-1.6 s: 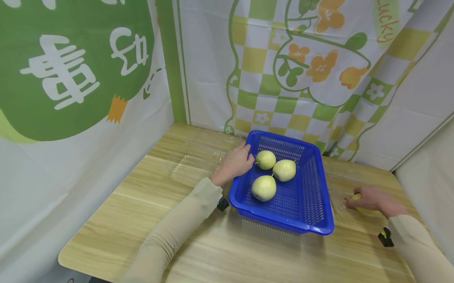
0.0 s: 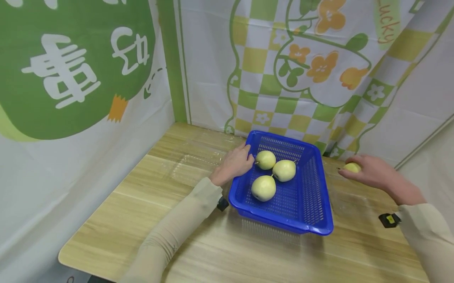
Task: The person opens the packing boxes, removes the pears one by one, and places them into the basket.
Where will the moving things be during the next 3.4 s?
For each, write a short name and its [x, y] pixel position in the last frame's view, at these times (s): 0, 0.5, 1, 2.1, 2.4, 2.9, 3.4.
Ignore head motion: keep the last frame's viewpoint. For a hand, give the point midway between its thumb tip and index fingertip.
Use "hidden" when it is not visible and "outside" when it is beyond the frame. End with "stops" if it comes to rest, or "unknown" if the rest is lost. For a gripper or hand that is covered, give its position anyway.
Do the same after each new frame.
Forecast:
yellow-green pear: [353, 169] [339, 166] [325, 167] [298, 173] [292, 177] [288, 182] [288, 189]
right hand: [333, 169] [319, 166] [307, 167] [283, 174] [279, 179] [274, 186] [270, 191]

